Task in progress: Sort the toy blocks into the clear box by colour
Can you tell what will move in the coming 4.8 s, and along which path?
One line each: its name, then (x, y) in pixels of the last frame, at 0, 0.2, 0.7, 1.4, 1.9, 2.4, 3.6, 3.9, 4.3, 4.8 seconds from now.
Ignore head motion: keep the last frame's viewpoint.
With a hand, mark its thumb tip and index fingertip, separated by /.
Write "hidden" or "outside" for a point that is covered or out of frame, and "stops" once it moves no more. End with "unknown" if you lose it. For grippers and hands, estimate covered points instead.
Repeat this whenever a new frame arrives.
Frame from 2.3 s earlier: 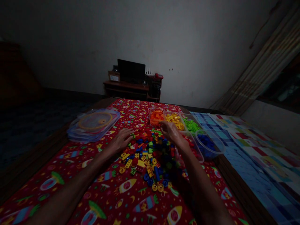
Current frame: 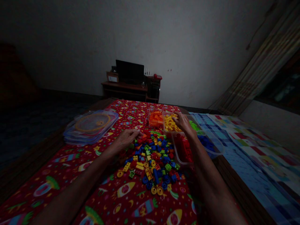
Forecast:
left hand: (143, 130)/(143, 137) (142, 130)/(141, 137) (118, 176)/(121, 166) (133, 163)/(134, 161) (137, 151)/(136, 154) (151, 147)/(150, 145) (142, 159)/(139, 160) (142, 153)/(139, 156) (139, 146)/(136, 149) (134, 153)/(134, 152)
right hand: (173, 117)/(172, 114) (170, 129)/(168, 127) (149, 185)/(143, 183) (147, 161)/(144, 153) (145, 157)/(142, 152) (151, 150)/(147, 149) (152, 156)/(148, 153) (151, 154)/(147, 150) (154, 148)/(153, 150) (164, 121)/(163, 118)

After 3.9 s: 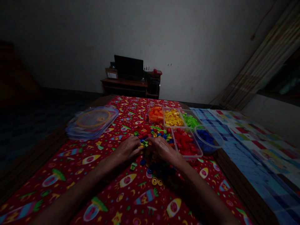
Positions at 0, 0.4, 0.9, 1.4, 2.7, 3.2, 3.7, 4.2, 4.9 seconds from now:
left hand: (142, 148)/(140, 150) (139, 140)/(137, 143) (135, 148)/(135, 147) (126, 152)/(127, 151) (130, 140)/(131, 141) (127, 143)/(126, 144) (129, 139)/(127, 142) (137, 144)/(134, 150) (117, 151)/(118, 150)
right hand: (151, 149)/(147, 144) (154, 142)/(153, 145) (163, 116)/(163, 114) (139, 151)/(136, 146) (172, 115)/(170, 111) (137, 154)/(137, 155) (135, 154)/(135, 156) (140, 147)/(135, 145) (167, 116)/(165, 115)

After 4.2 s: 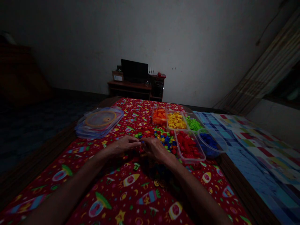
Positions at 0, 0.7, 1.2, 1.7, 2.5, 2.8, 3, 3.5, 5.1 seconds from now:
small orange block: hidden hidden (126, 147) (134, 144) (151, 115) hidden hidden hidden hidden
left hand: (142, 144)/(137, 150) (122, 151)/(122, 149) (124, 150)/(126, 148) (133, 146)/(137, 144) (152, 119)/(150, 120) (153, 111)/(151, 111) (137, 125)/(137, 124) unknown
right hand: (144, 148)/(139, 145) (171, 119)/(168, 118) (142, 157)/(140, 156) (141, 148)/(139, 139) (145, 153)/(144, 152) stops

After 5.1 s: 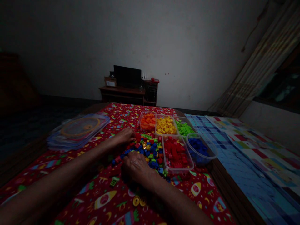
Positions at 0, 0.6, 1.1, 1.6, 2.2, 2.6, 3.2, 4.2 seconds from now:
right hand: (127, 165)/(126, 165) (127, 165)/(127, 166) (127, 165)/(126, 166) (127, 165)/(126, 166) (128, 165)/(127, 166) (127, 166)/(126, 166) (127, 166)/(126, 166) (134, 148)/(132, 150)

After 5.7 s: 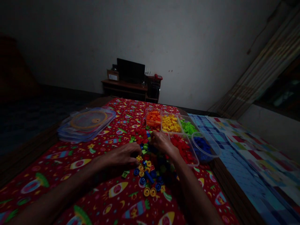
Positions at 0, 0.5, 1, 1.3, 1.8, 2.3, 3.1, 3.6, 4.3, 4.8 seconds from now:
left hand: (138, 160)/(138, 159) (141, 155)/(145, 148) (143, 143)/(144, 138) (140, 140)/(142, 140) (154, 185)/(162, 172) (138, 164)/(140, 160) (131, 145)/(132, 147) (131, 152)/(130, 154) (138, 150)/(138, 150) (151, 114)/(150, 109)
right hand: (154, 140)/(152, 138) (174, 117)/(174, 114) (143, 151)/(139, 148) (162, 131)/(160, 129) (160, 142)/(155, 139) (155, 149)/(151, 148) (136, 154)/(135, 155) (141, 152)/(141, 155) (155, 144)/(158, 148) (161, 142)/(163, 147)

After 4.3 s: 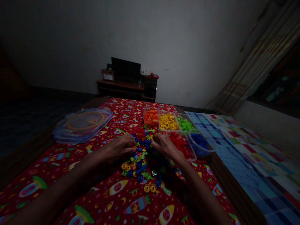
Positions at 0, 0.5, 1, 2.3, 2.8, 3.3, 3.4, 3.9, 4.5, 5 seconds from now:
left hand: (136, 148)/(136, 149) (148, 113)/(147, 108) (137, 141)/(140, 141) (124, 159)/(122, 163) unknown
right hand: (153, 142)/(156, 146) (158, 140)/(161, 144) (167, 122)/(170, 125) (147, 151)/(144, 150) (146, 151)/(144, 150) (145, 151)/(143, 150) (145, 151)/(143, 149) (145, 151)/(142, 149) (150, 153)/(140, 149) (139, 155)/(137, 155)

